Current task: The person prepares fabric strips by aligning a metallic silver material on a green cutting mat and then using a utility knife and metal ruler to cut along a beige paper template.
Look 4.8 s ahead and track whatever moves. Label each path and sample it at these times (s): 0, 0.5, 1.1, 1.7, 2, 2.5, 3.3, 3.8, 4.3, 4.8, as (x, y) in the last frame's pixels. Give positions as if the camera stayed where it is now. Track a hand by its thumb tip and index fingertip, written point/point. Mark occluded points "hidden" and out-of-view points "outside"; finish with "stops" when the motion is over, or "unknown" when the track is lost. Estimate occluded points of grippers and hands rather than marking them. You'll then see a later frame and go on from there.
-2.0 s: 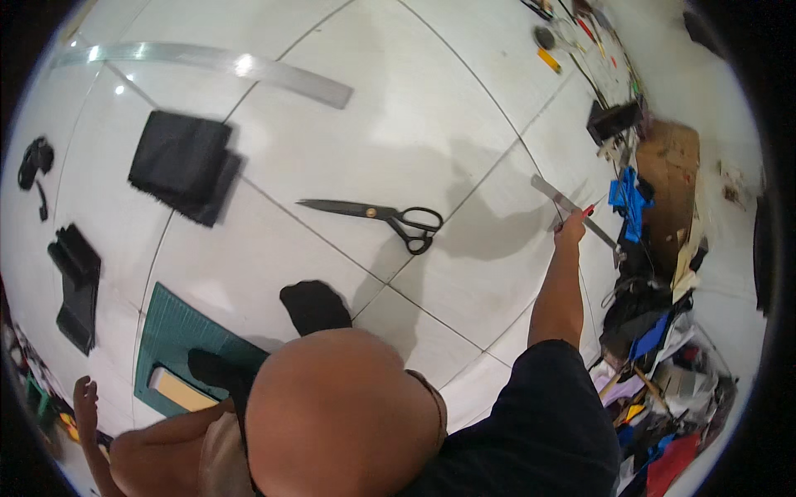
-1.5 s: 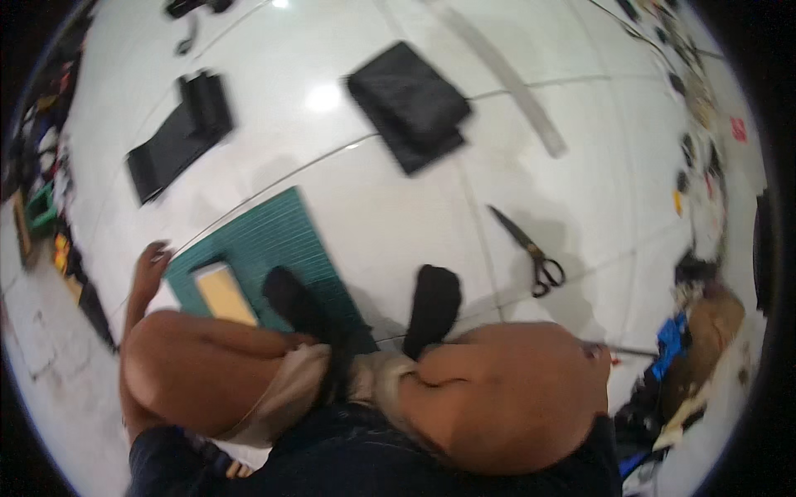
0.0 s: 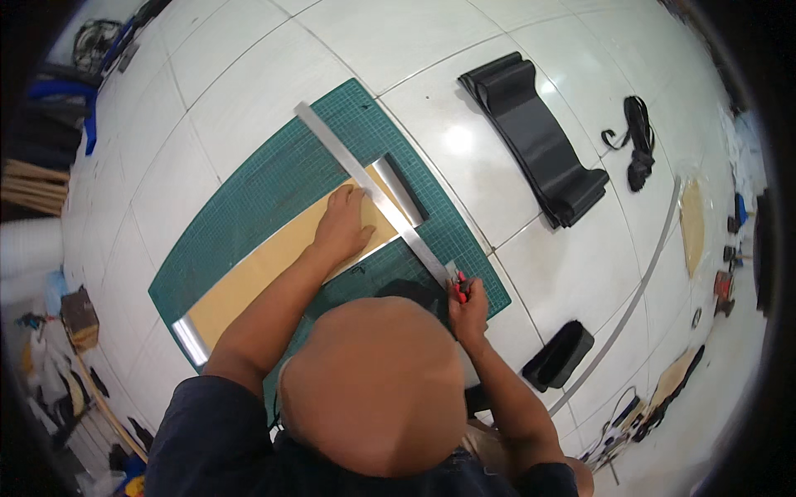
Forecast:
flat metal ruler: (376, 193) (389, 187) (395, 182) (398, 182) (397, 182) (398, 184) (400, 188) stops
red utility knife: (460, 286) (438, 290) (452, 292) (451, 293) (452, 294) (450, 291) (451, 289) (449, 290) (445, 293) (454, 284)
left hand: (373, 228)/(360, 191) (398, 218)/(367, 176) (403, 220)/(374, 172) (407, 218)/(373, 167) (409, 218)/(372, 165) (410, 219)/(373, 161) (413, 225)/(373, 159) stops

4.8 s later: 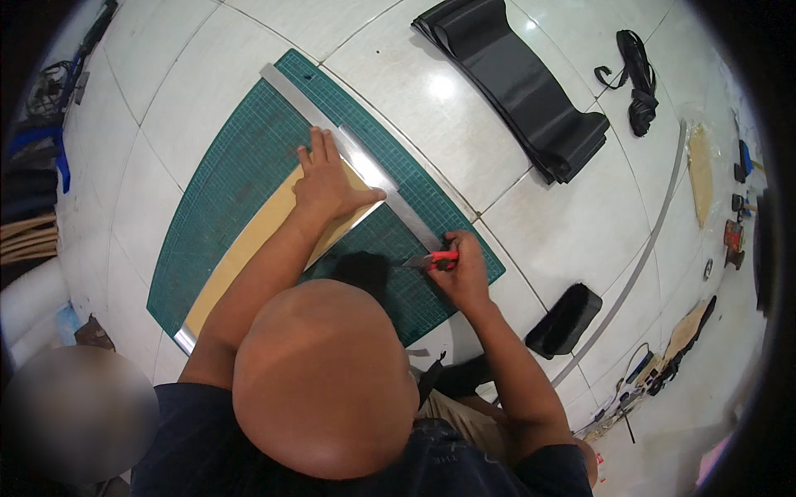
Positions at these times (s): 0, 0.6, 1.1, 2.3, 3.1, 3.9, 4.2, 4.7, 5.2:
flat metal ruler: (364, 163) (372, 178) (361, 162) (364, 162) (370, 170) stops
red utility knife: (437, 257) (451, 193) (431, 227) (438, 231) (386, 157) (368, 158) (419, 214) (392, 173) (363, 151)
right hand: (432, 257)/(452, 247) (432, 219)/(444, 217) (428, 250)/(443, 236) (431, 251)/(440, 233) (398, 184)/(406, 172) (385, 187)/(393, 174) (434, 242)/(442, 230) (405, 203)/(416, 194) (376, 177)/(386, 168)

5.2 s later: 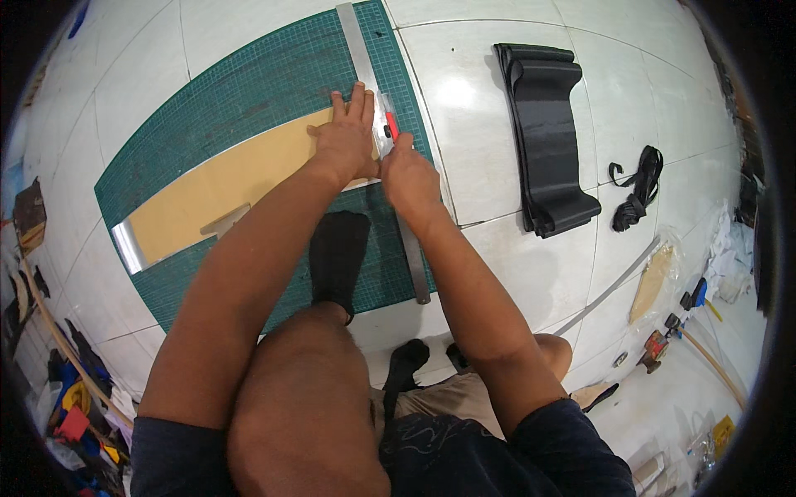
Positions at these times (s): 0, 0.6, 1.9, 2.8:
red utility knife: (392, 125) (418, 217) (397, 153) (394, 123)
right hand: (391, 154)/(403, 150) (419, 241)/(429, 236) (399, 183)/(411, 178) (392, 153)/(405, 150)

